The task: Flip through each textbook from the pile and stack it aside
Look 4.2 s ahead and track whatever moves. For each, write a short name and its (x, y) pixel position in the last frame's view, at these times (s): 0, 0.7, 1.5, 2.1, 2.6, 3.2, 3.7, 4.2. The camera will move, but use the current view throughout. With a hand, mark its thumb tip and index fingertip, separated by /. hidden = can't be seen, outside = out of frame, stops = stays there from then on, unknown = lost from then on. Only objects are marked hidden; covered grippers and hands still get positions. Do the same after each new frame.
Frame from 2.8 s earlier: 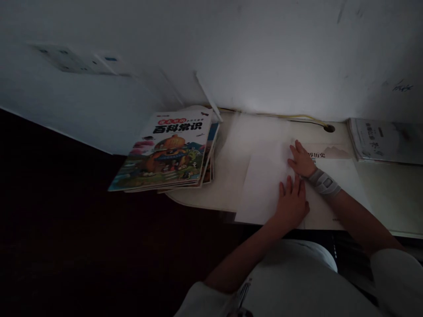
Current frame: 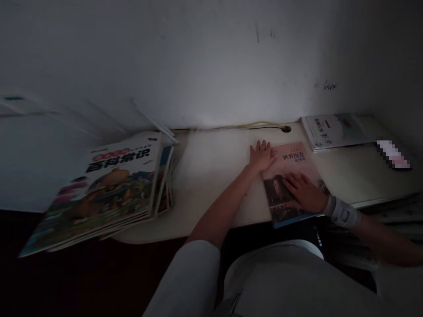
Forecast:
pink world history textbook: (294, 182) (302, 200) (301, 185) (288, 175) (281, 175) (280, 179) stops
left hand: (278, 155)/(271, 145) (276, 164)/(268, 165) (262, 157)/(260, 158) (247, 141)/(249, 142) (244, 148)/(244, 142) (287, 205)/(282, 186) (250, 191)/(252, 181) (255, 158)/(253, 155)
right hand: (286, 204)/(284, 180) (350, 209)/(344, 207) (325, 153)/(324, 153) (326, 140)/(326, 142) (305, 145)/(304, 141) (278, 200)/(273, 181) (308, 180)/(303, 172) (285, 148)/(292, 144)

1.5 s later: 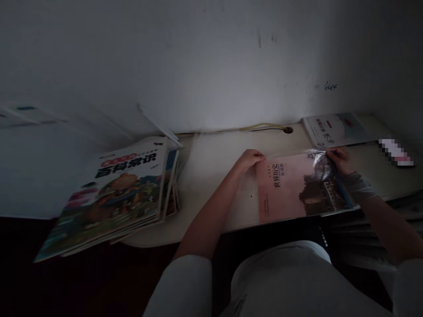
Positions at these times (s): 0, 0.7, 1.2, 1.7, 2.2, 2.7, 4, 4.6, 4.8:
pink world history textbook: (304, 186) (292, 175) (284, 175) (283, 180) (282, 180) (283, 181) (282, 175) (283, 178) (283, 181)
left hand: (265, 158)/(263, 160) (251, 143)/(253, 144) (247, 150)/(246, 144) (292, 205)/(286, 187) (255, 193)/(255, 183) (258, 160)/(255, 157) (245, 147)/(245, 147) (245, 151)/(247, 153) (246, 154)/(249, 156)
right hand: (327, 153)/(326, 153) (328, 140)/(328, 142) (307, 146)/(305, 142) (282, 201)/(277, 182) (311, 180)/(306, 172) (288, 149)/(294, 145) (306, 138)/(308, 140) (307, 145)/(308, 146) (305, 148)/(303, 149)

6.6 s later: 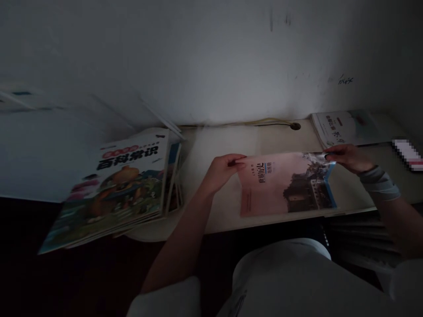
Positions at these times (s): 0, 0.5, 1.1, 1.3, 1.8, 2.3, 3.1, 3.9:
left hand: (244, 165)/(246, 159) (249, 153)/(248, 159) (283, 155)/(285, 154) (283, 151)/(285, 154) (284, 151)/(283, 152) (284, 160)/(286, 154) (257, 160)/(255, 154) (260, 158)/(259, 157)
right hand: (326, 158)/(324, 153) (316, 144)/(319, 151) (311, 149)/(314, 156) (311, 149)/(315, 154) (287, 164)/(284, 157) (288, 164)/(285, 155) (306, 157)/(307, 149) (301, 163)/(303, 150)

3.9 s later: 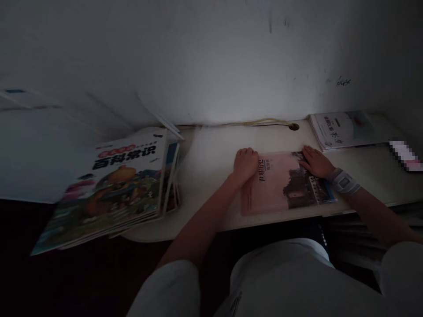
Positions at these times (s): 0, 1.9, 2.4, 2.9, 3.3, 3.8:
pink world history textbook: (286, 181) (342, 133) (340, 129) (342, 128) (346, 130) (346, 130)
left hand: (259, 158)/(257, 158) (334, 118)/(332, 118) (341, 144)/(341, 136) (347, 146)/(346, 133) (253, 176)/(245, 162) (287, 230)/(288, 213)
right hand: (299, 163)/(301, 150) (378, 141)/(381, 141) (373, 135)/(370, 138) (370, 130)/(374, 127) (288, 174)/(283, 164) (286, 177)/(282, 170)

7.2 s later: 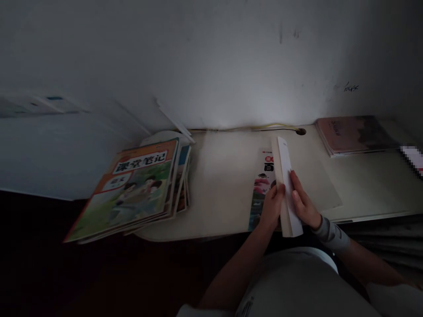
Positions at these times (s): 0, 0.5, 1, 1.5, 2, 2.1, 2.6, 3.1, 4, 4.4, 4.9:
encyclopedia book with pumpkin house cover: (278, 189) (274, 182) (278, 181) (280, 182) (264, 184) stops
left hand: (284, 184)/(289, 187) (249, 176)/(259, 178) (233, 190)/(230, 183) (260, 195)/(255, 173) (298, 206)/(296, 187) (299, 205)/(297, 186) (301, 206)/(299, 187) (300, 206)/(299, 188) (301, 205)/(299, 187) (301, 205)/(299, 187) (308, 203)/(305, 185)
right hand: (292, 194)/(292, 173) (311, 180)/(306, 173) (325, 170)/(322, 168) (318, 175)/(316, 163) (311, 191)/(316, 175) (312, 197)/(319, 178) (320, 193)/(317, 181) (324, 186)/(323, 188) (320, 191)/(317, 190) (322, 187)/(320, 191) (322, 195)/(320, 191)

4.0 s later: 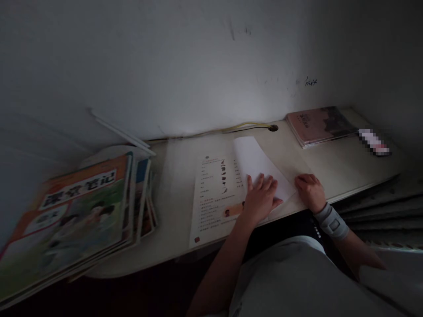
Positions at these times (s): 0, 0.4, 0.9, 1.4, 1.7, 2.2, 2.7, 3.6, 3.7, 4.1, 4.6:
encyclopedia book with pumpkin house cover: (242, 188) (242, 189) (243, 187) (250, 186) (250, 184) (251, 187) (252, 186) (250, 192) (251, 188) stops
left hand: (281, 199)/(278, 182) (281, 199)/(278, 182) (288, 196)/(283, 179) (299, 203)/(292, 183) (296, 195)/(293, 176) (278, 173)/(271, 159) (277, 167)/(271, 156) (283, 166)/(274, 150) (281, 162)/(271, 147) (279, 162)/(271, 147) (280, 165)/(275, 149)
right hand: (298, 182)/(295, 182) (299, 178)/(299, 182) (300, 186)/(298, 182) (305, 182)/(304, 170) (295, 191)/(292, 183) (291, 194)/(295, 173) (280, 150)/(280, 139) (277, 146)/(278, 140) (277, 145)/(278, 140) (281, 150)/(280, 142) (279, 152)/(279, 152)

